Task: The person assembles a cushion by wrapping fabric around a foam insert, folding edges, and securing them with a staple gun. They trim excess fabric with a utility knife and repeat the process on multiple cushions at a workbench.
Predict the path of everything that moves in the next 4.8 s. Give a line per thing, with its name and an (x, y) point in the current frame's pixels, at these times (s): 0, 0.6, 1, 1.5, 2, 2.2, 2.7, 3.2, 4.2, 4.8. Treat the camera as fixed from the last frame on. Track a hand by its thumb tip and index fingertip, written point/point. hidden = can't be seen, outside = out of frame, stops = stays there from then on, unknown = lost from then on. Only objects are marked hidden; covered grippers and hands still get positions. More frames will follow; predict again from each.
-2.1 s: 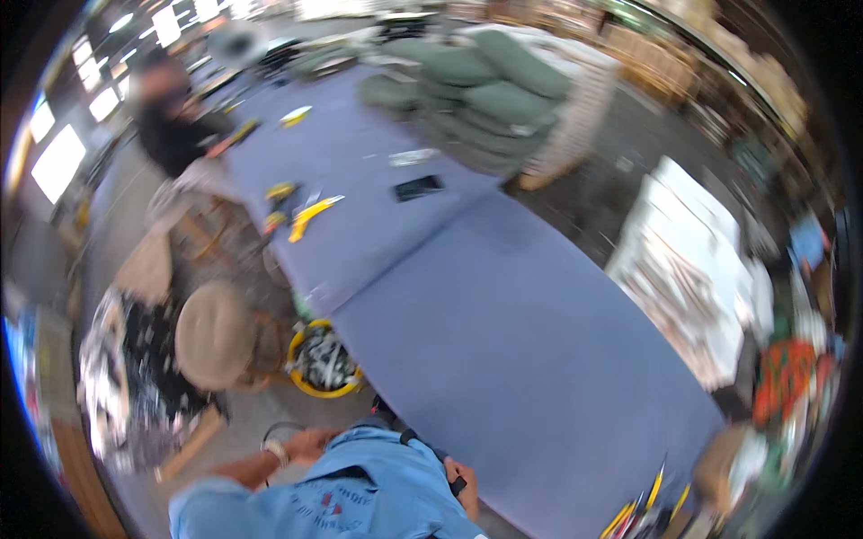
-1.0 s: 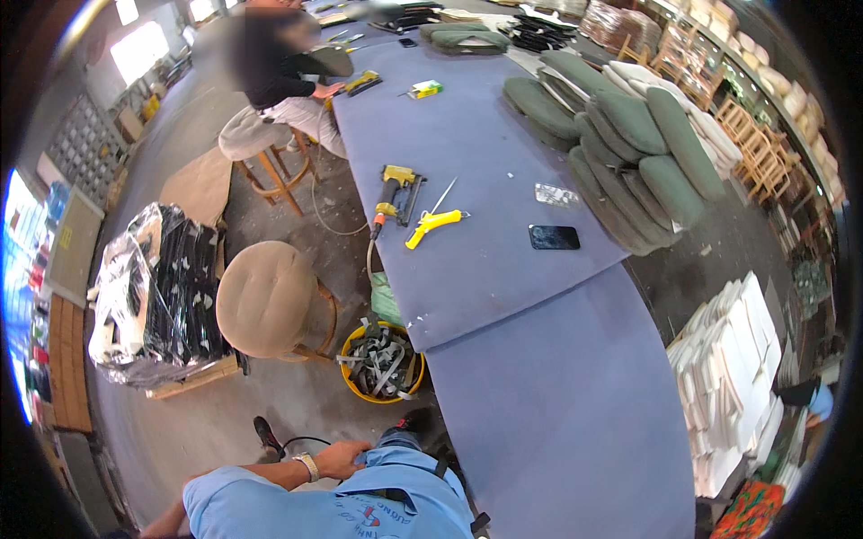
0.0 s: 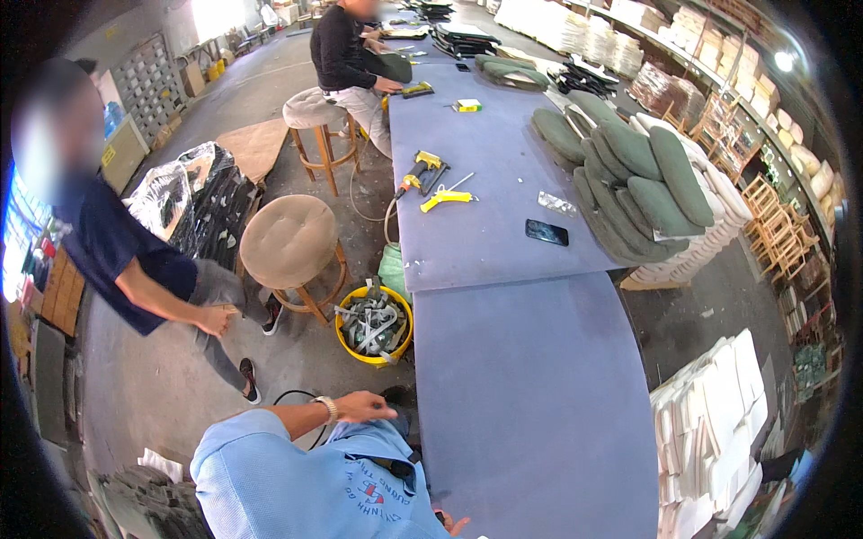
green fabric-covered cushion: (681, 175) (681, 175) (681, 175) (681, 175) (681, 175) (681, 175) (681, 175) (708, 280) (599, 406) (577, 488)
left hand: (393, 414)/(384, 416) (363, 397)/(362, 391) (370, 392)/(365, 393) (396, 395)/(392, 392) (454, 326)/(457, 319) (480, 266)/(482, 262) (480, 266)/(486, 262) (480, 274)/(487, 269) (465, 330)/(467, 330) (492, 490)/(532, 465)
right hand: (424, 486)/(431, 482) (431, 476)/(434, 464) (457, 456)/(458, 461) (397, 454)/(400, 460) (407, 444)/(408, 443) (481, 433)/(483, 433) (688, 244)/(691, 247) (730, 241)/(729, 249) (673, 443)/(684, 460) (650, 508)/(651, 505)

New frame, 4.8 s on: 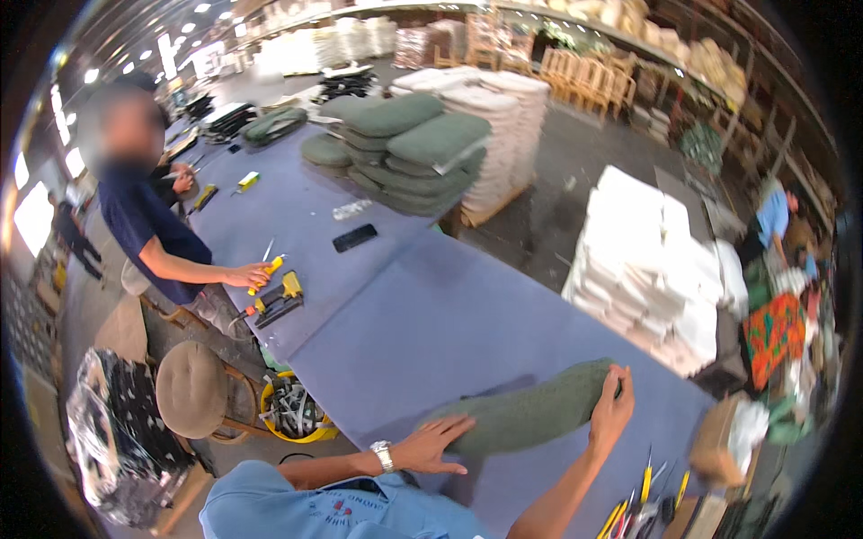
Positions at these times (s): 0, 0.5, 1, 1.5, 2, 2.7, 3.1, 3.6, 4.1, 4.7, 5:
green fabric-covered cushion: (523, 412) (481, 454) (464, 443) (452, 466) (457, 461) (458, 472) (494, 451) (624, 441) (628, 458) (581, 461) (548, 463)
left hand: (462, 464)/(473, 422) (432, 455)/(444, 429) unknown
right hand: (613, 375)/(615, 371) (556, 446)/(564, 436) (496, 435)/(500, 428) (508, 442)/(509, 433) (513, 446)/(515, 437) (556, 449)/(552, 447) (594, 432)/(580, 435) (668, 404)/(656, 399) (694, 422)/(673, 416) (675, 427)/(659, 419) unknown

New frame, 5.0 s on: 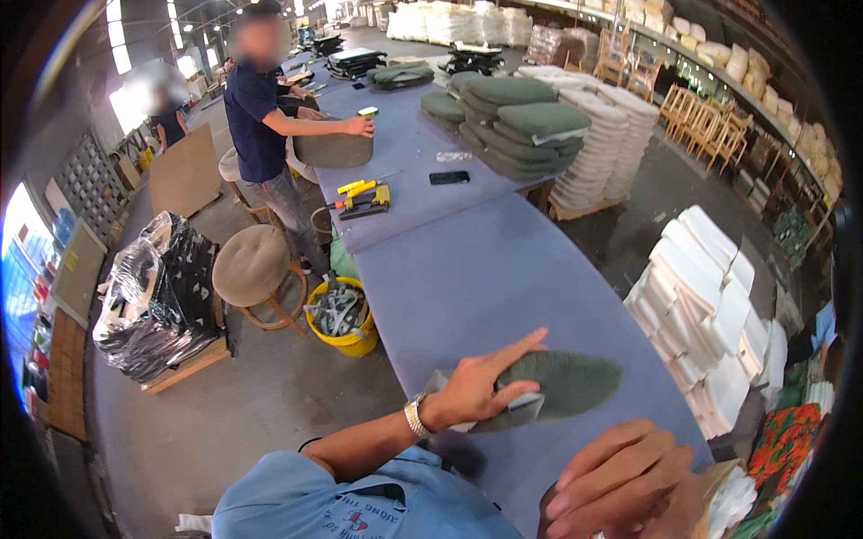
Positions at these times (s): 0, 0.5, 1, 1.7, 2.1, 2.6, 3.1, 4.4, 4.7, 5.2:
green fabric-covered cushion: (542, 388) (530, 380) (553, 372) (537, 402) (500, 410) (481, 449) (469, 395) (507, 386) (506, 374) (530, 362)
left hand: (534, 389)/(538, 329) (548, 378)/(543, 309) (537, 373)/(549, 340) (552, 363)/(573, 343) (532, 373)/(542, 358) (384, 386)/(407, 410) (548, 299)/(526, 333) (577, 277)/(570, 314) (554, 264)/(556, 301) (564, 286)/(562, 327)
right hand: outside (578, 303)/(566, 306) (620, 296)/(592, 303) (623, 307)/(592, 309) (585, 331)/(567, 348) (607, 445)/(595, 446) (500, 443)/(488, 448) outside outside/(503, 528) (556, 524)/(535, 506)

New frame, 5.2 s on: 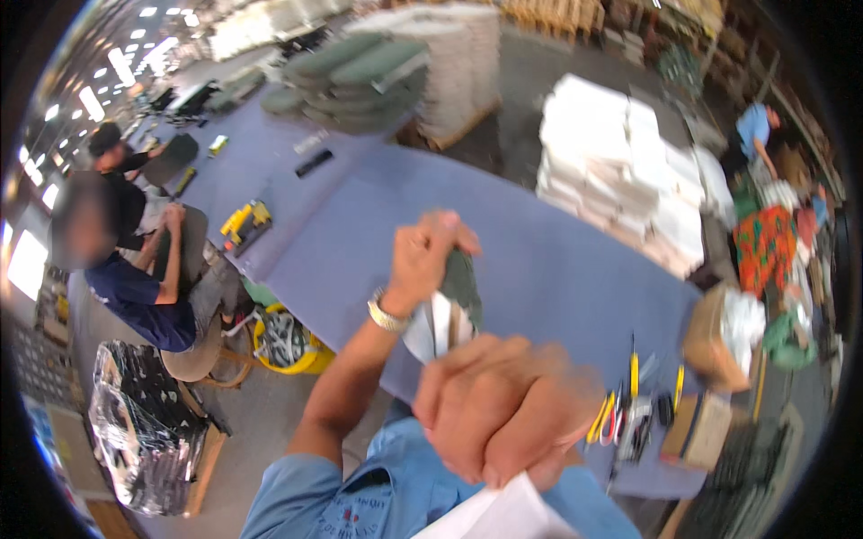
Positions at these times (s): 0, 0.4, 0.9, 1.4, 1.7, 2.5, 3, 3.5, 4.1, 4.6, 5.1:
green fabric-covered cushion: (449, 303) (460, 315) (480, 311) (457, 323) (439, 326) (414, 304) (406, 297) (426, 298) (423, 263) (409, 262) (419, 292)
left hand: (442, 213)/(462, 253) (467, 219)/(476, 241) (462, 277)/(453, 249) (467, 289)/(440, 275) (465, 253)/(446, 247) (418, 173)/(429, 210) (429, 234)/(442, 211) (454, 225)/(457, 226) (434, 224)/(443, 229) (418, 220)/(428, 224) (463, 204)/(467, 228)
right hand: (507, 502)/(484, 481) (507, 313)/(509, 281) (558, 246)/(541, 244) (514, 253)/(495, 252) (472, 281)/(466, 236) (423, 214)/(416, 237) (443, 211)/(439, 229) (459, 212)/(454, 224) (426, 236)/(437, 252) (445, 226)/(445, 239) (456, 236)/(461, 238)

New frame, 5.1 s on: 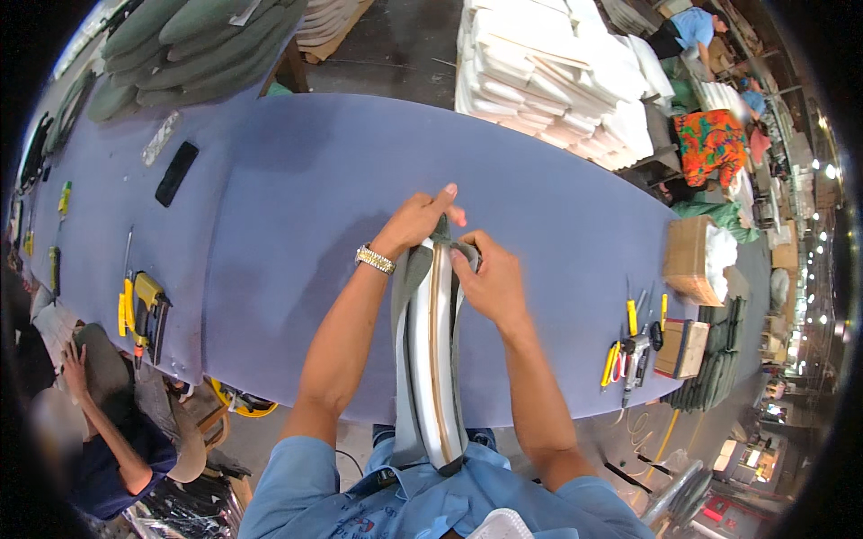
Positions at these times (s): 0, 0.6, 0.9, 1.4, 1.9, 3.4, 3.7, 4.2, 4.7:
green fabric-covered cushion: (431, 344) (447, 339) (448, 334) (457, 324) (449, 293) (442, 309) (452, 288) (461, 290) (445, 279)
silver pneumatic staple gun: (635, 361) (635, 361) (635, 361) (635, 361) (635, 361) (635, 361) (637, 374) (659, 346) (519, 247)
left hand: (448, 188)/(453, 216) (457, 200)/(473, 214) (460, 244)/(467, 208) (467, 220)/(475, 215) (436, 236)/(446, 234) (429, 213)/(425, 213) (445, 224)/(443, 211) (460, 233)/(462, 208) (455, 238)/(457, 205)
right hand: (457, 252)/(462, 248) (469, 228)/(473, 226) (480, 229)/(478, 235) (477, 231)/(476, 230) (464, 194)/(426, 199) (580, 342)/(589, 336) (625, 378)/(641, 371) (653, 347)/(663, 345) (521, 275)/(500, 222)

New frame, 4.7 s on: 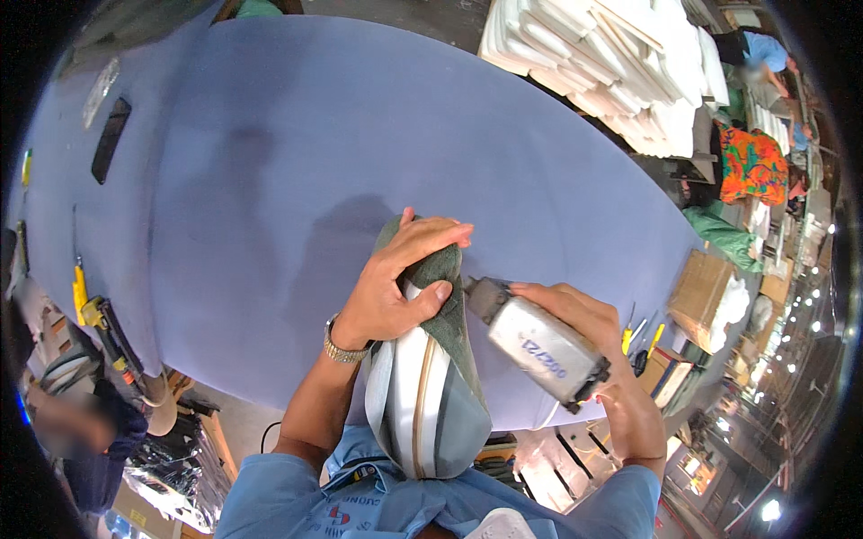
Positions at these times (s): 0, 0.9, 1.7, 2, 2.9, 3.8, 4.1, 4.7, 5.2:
green fabric-covered cushion: (426, 353) (416, 345) (431, 356) (426, 373) (518, 515) outside (361, 491) (351, 400) (440, 449)
silver pneumatic staple gun: (537, 345) (514, 337) (509, 321) (489, 324) (522, 389) stops
left hand: (451, 291)/(464, 233) (446, 296)/(477, 227) (444, 282)/(459, 190) (423, 248)/(442, 173) outside outside outside (292, 441)/(295, 429) (389, 428)/(396, 415)
right hand: (527, 362)/(521, 285) (491, 376)/(498, 274) (492, 353)/(497, 264) (487, 356)/(494, 275) (589, 470)/(579, 386) outside/(741, 518) (374, 431)/(351, 387) (414, 340)/(408, 296) outside/(440, 537)

